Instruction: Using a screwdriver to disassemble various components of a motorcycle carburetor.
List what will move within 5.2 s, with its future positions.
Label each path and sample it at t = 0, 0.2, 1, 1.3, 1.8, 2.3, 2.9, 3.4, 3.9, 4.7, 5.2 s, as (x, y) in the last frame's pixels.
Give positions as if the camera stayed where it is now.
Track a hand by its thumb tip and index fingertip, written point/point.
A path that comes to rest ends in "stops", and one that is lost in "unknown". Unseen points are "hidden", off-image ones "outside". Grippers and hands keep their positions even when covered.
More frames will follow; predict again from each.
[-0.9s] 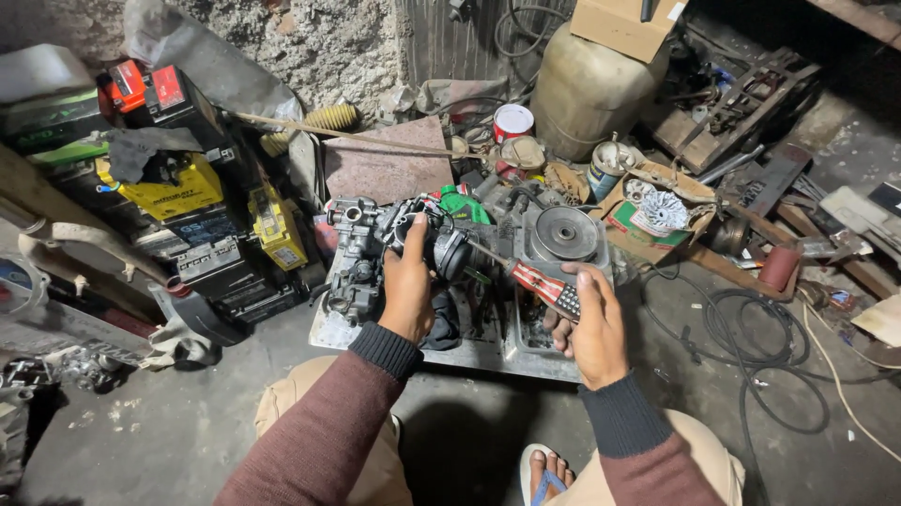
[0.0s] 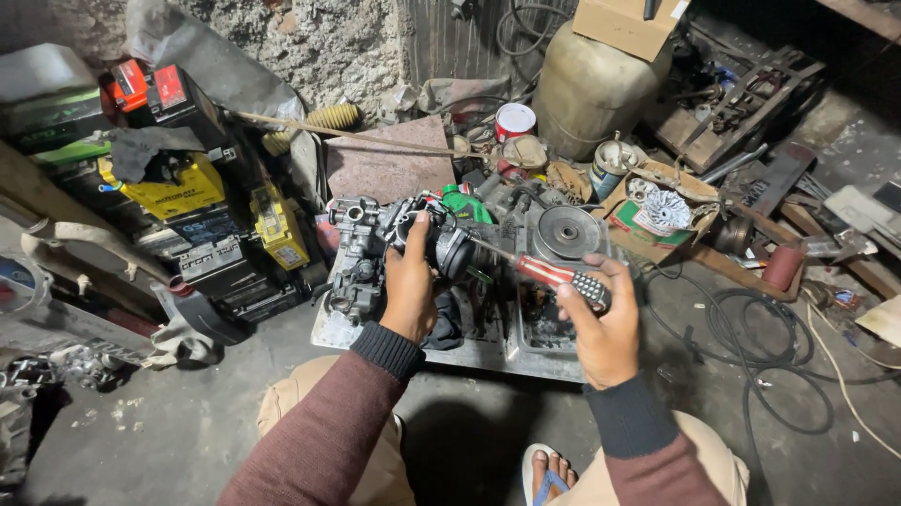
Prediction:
black and silver carburetor: (429, 239) (434, 239) (451, 234) (431, 241) (431, 254) (434, 252) (427, 271) (421, 267) (417, 275) stops
screwdriver with American flag handle: (543, 273) (544, 273) (587, 264) (568, 272) (557, 285) (540, 284) (529, 299) (521, 301) (520, 304) (513, 305) (517, 314)
left hand: (420, 220)/(405, 245) (420, 227)/(404, 250) (438, 211)/(415, 239) (421, 214)/(388, 241) (421, 228)/(395, 250) (428, 232)/(408, 261) (419, 266)/(403, 279) (411, 261)/(397, 276) (411, 256)/(387, 284) (402, 261)/(394, 279) (402, 255)/(405, 266)
right hand: (562, 286)/(588, 258) (595, 272)/(583, 262) (618, 279)/(634, 255) (629, 276)/(623, 251) (609, 293)/(602, 267) (573, 299)/(580, 274) (566, 301)/(562, 289) (561, 303)/(548, 287) (562, 302)/(545, 294) (534, 322)/(548, 291) (528, 333)/(529, 315)

